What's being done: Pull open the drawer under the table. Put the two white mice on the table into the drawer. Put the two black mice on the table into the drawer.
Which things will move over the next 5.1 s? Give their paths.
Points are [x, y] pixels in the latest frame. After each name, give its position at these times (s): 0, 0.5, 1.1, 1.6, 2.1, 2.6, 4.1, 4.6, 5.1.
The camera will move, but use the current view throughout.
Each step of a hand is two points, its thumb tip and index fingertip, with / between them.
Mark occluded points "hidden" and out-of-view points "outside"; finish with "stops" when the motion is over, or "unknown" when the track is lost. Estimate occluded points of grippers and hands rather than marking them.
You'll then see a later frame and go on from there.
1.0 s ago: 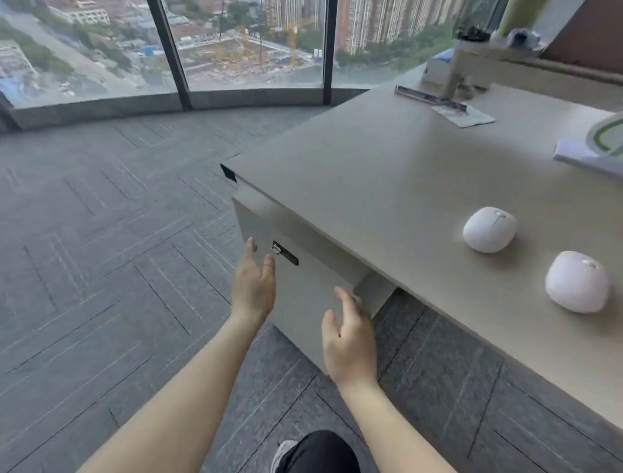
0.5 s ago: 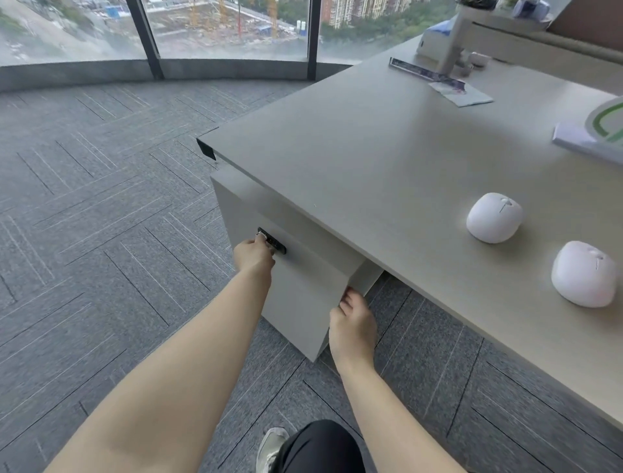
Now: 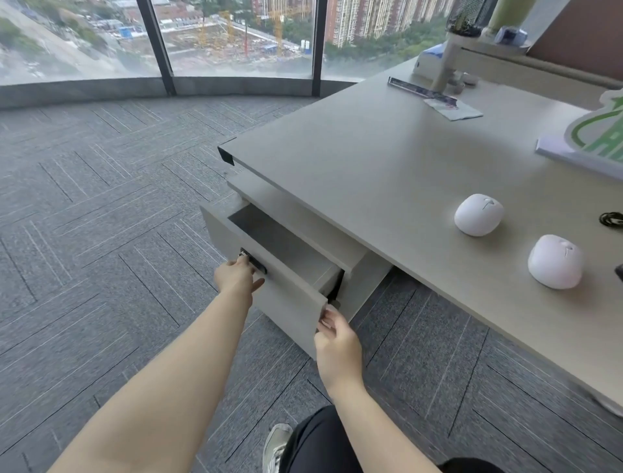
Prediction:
beige cabinet drawer: [274, 256] [229, 300] [222, 311] [233, 306] stops
white wireless mouse: [479, 215] [479, 215] [479, 215] [479, 215] [476, 208] [241, 227] [229, 277] stops
white wireless mouse: [556, 261] [556, 261] [556, 261] [556, 261] [558, 258] [321, 254] [281, 292] stops
black wired mouse: [619, 272] [619, 272] [619, 272] [619, 272] [619, 272] [619, 272] [619, 272] outside [592, 200]
left hand: [247, 260]/[246, 262] [151, 334]/[157, 331] [101, 339]/[96, 327] [472, 231]/[465, 199] [487, 220]/[467, 181] [255, 239]/[231, 221] [571, 276]/[558, 250] outside outside
right hand: [321, 336]/[316, 311] [241, 426]/[225, 420] [239, 429]/[229, 412] [542, 263]/[563, 235] [542, 266]/[553, 226] [297, 266]/[312, 217] outside outside outside

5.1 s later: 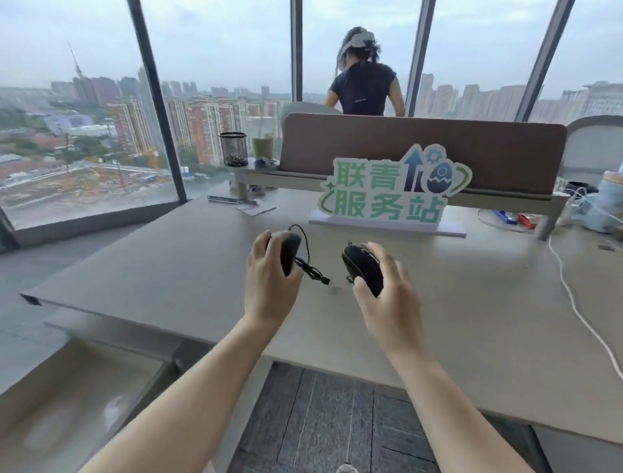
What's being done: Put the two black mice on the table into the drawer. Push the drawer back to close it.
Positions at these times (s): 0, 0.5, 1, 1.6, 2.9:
beige cabinet drawer: [73, 410] [73, 410] [73, 410] [73, 410] [58, 429]
black wired mouse: [285, 252] outside outside outside [35, 442]
black wired mouse: [363, 268] [76, 309] [37, 449] outside [77, 424]
left hand: [295, 266]/[291, 237] outside outside outside outside
right hand: [359, 277]/[367, 245] [66, 326]/[69, 285] [27, 459]/[44, 419] outside/[42, 454] outside

